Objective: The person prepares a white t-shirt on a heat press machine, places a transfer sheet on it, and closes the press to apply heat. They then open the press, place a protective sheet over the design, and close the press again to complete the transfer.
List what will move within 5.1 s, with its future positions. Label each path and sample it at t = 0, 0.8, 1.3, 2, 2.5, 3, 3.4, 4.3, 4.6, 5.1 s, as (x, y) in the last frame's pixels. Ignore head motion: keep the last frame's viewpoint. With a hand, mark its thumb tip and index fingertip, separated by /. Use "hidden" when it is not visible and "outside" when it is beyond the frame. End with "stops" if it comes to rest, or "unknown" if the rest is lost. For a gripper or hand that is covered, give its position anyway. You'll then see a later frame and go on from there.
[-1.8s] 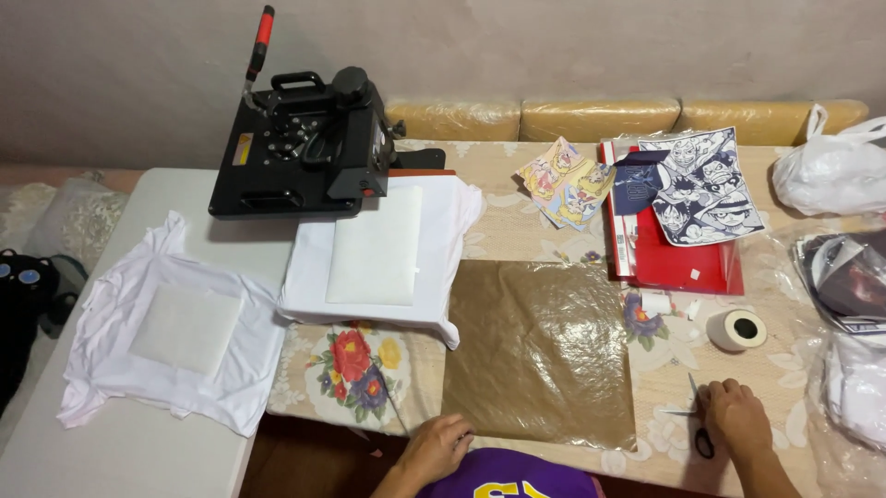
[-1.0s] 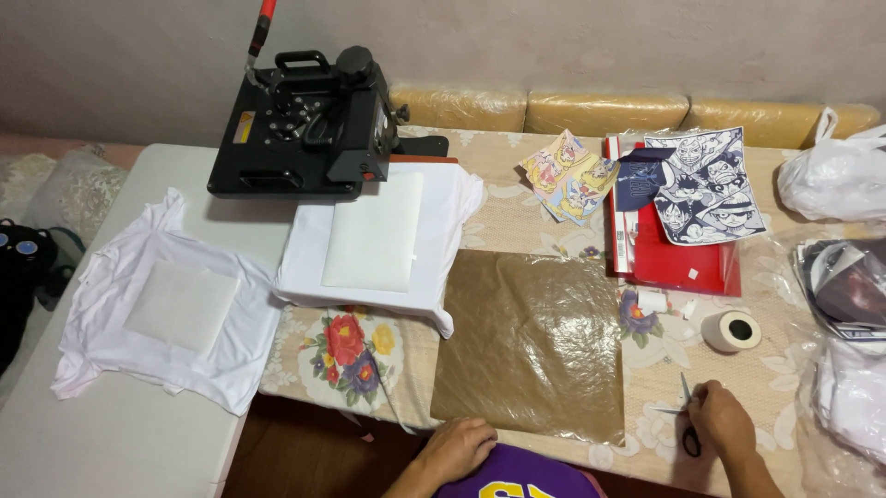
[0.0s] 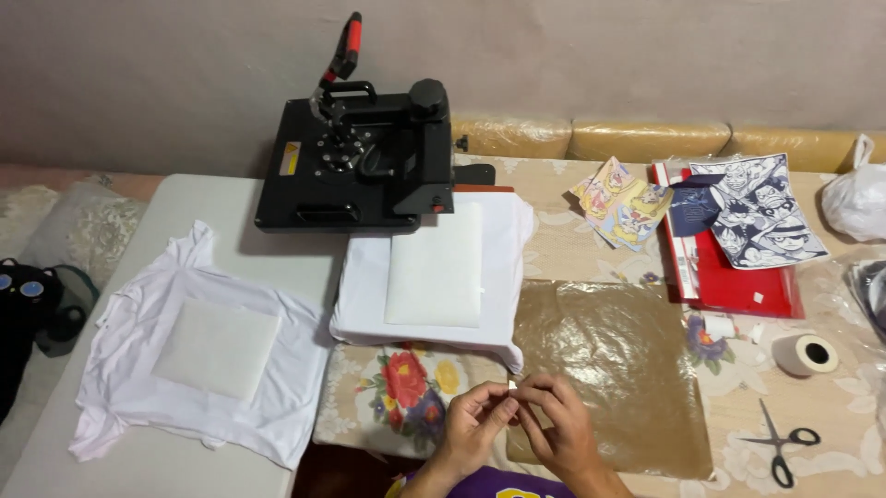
small piece of tape: (512, 385) (429, 375) (451, 374) (482, 381) (482, 390) (487, 388) (480, 396) (511, 370) (522, 371) (489, 357)
white tape backing scrap: hidden hidden hidden hidden hidden hidden hidden (519, 398) (630, 363) (678, 339)
left hand: (515, 403)/(520, 394) (420, 380)/(432, 381) (442, 378)/(449, 377) (475, 395)/(470, 383) (466, 393)/(472, 390) (473, 390)/(474, 396) (474, 396)/(473, 402) (501, 373)/(504, 373) (526, 373)/(530, 372) (539, 384)/(541, 380)
right hand: (517, 404)/(515, 392) (433, 389)/(436, 374) (459, 387)/(458, 371) (499, 380)/(491, 379) (495, 401)/(499, 390) (500, 399)/(499, 390) (490, 399)/(483, 389) (529, 396)/(508, 383) (636, 367)/(632, 362) (686, 343)/(684, 339)

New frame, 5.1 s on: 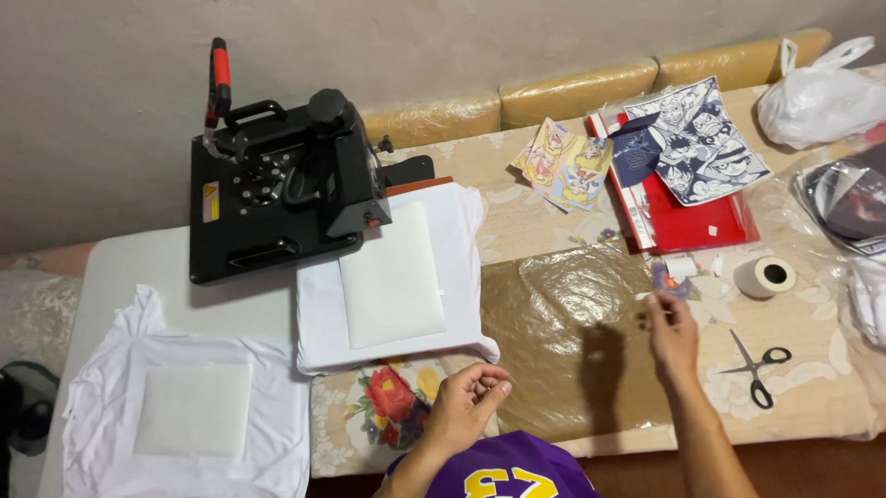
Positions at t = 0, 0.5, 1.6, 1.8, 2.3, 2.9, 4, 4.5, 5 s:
small piece of tape: (453, 372) (423, 364) (348, 280) (351, 279) (351, 282) hidden hidden hidden hidden
left hand: (508, 385)/(510, 379) (426, 369)/(430, 366) (347, 273)/(349, 278) (350, 274)/(352, 278) (351, 278)/(351, 280) (333, 278)/(330, 272) (397, 301)/(383, 264) (309, 303)/(283, 276) (283, 249)/(274, 250)
right hand: (651, 299)/(649, 295) (428, 374)/(423, 368) (359, 310)/(377, 268) (350, 311)/(365, 266) (345, 312)/(350, 269) (341, 315)/(350, 274) (407, 420)/(410, 387) (473, 423)/(476, 411) (493, 426)/(493, 413)

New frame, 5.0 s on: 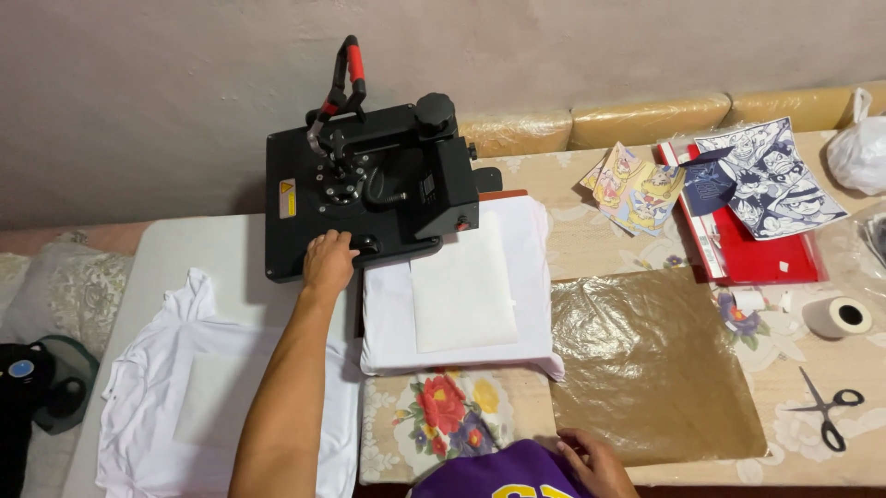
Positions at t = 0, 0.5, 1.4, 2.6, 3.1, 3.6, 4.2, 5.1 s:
black heat press swing head with red handle: (360, 184) (391, 222) (454, 253) stops
left hand: (355, 247)/(347, 248) (439, 291)/(433, 285) (539, 265)/(526, 244) (374, 279)/(351, 264) (387, 272)/(356, 261) (456, 114)/(437, 84) (472, 93)/(456, 120) (473, 97)/(456, 119)
right hand: (558, 445)/(555, 432) (593, 432)/(587, 421) (591, 436)/(585, 426) (531, 278)/(544, 244) (528, 279)/(544, 239) (506, 224)/(516, 176) (500, 214)/(509, 160) (528, 250)/(543, 219)

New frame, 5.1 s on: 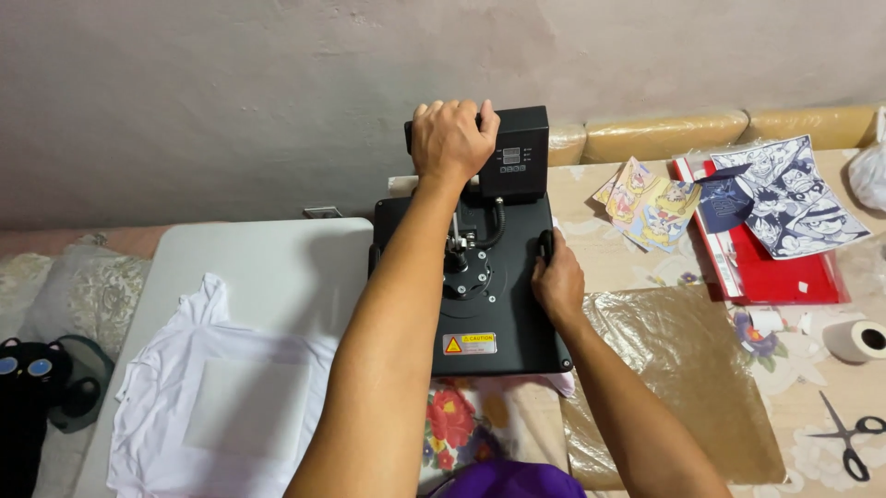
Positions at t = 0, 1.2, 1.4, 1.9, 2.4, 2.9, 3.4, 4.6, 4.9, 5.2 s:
black heat press swing head with red handle: (467, 261) (468, 259) (469, 260) (467, 260) (467, 260) (466, 260) (438, 257) (378, 206) stops
brown glossy protective sheet: (667, 380) (667, 380) (667, 380) (667, 380) (667, 380) (667, 380) (667, 380) (659, 382) (679, 397) (560, 363)
left hand: (489, 106)/(472, 128) (489, 109)/(471, 126) (489, 109)/(471, 125) (488, 108)/(471, 125) (488, 109)/(469, 125) (488, 110)/(468, 126) (494, 331)/(497, 289) (364, 294)/(354, 263) (451, 338)/(442, 318) (392, 371)/(446, 360)
right hand: (540, 260)/(555, 229) (535, 255)/(555, 235) (535, 255)/(555, 235) (535, 256)/(555, 236) (534, 257)/(555, 236) (533, 258)/(554, 238) (495, 299)/(510, 285) (718, 443)/(702, 444) (737, 411)/(741, 422) (489, 474)/(485, 464)

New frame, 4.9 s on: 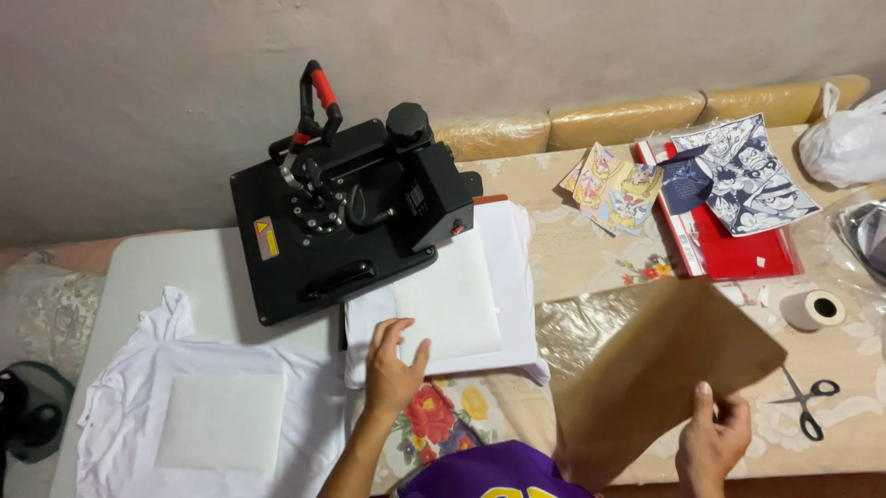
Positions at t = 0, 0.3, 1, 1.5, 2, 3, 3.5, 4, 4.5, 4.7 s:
black heat press swing head with red handle: (339, 209) (339, 209) (339, 209) (339, 209) (339, 209) (339, 209) (339, 209) (339, 209) (336, 211) (346, 231)
brown glossy protective sheet: (648, 373) (524, 363) (469, 400) (457, 400) (450, 404) (440, 300) (437, 293) (431, 295) (453, 384) (453, 384)
left hand: (421, 337)/(411, 318) (361, 379)/(417, 361) (408, 409)/(403, 405) (385, 418)/(379, 414) (367, 420)/(364, 413) (361, 334)/(345, 321) (357, 355)/(347, 339) (321, 344)/(309, 328) (343, 301)/(332, 274) (388, 317)/(371, 297)
right hand: (702, 384)/(706, 393) (460, 477)/(458, 466) (511, 375)/(515, 373) (547, 385)/(556, 383) (524, 438)/(539, 412) (536, 338)/(538, 309) (533, 332)/(532, 306) (534, 344)/(541, 318) (543, 381)/(543, 371) (525, 370)/(523, 355)

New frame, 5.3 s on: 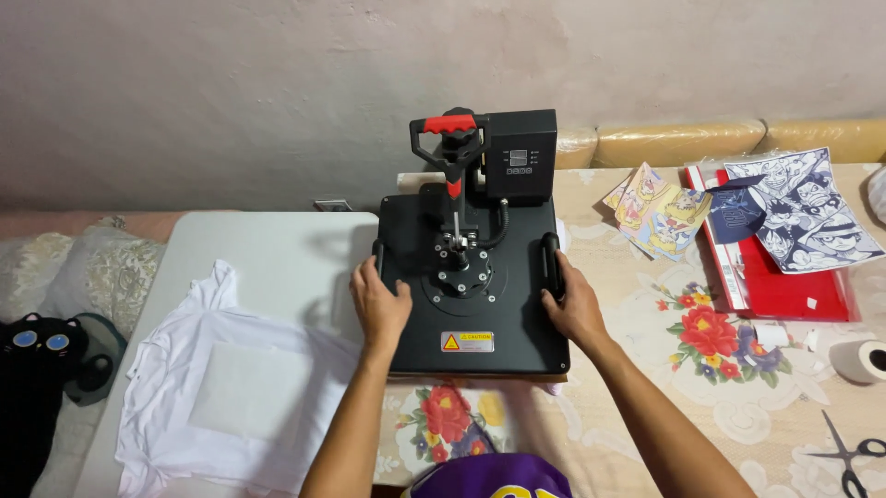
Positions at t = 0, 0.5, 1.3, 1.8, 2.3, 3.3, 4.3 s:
left hand: (395, 285)/(373, 257) (385, 295)/(369, 268) (408, 325)/(371, 286) (386, 300)/(367, 278) (402, 297)/(374, 264) (501, 109)/(477, 133) (502, 112)/(476, 133)
right hand: (543, 294)/(559, 249) (545, 293)/(558, 246) (528, 215)/(527, 174) (539, 267)/(562, 233) (547, 258)/(562, 228) (544, 258)/(563, 239) (541, 262)/(559, 245)

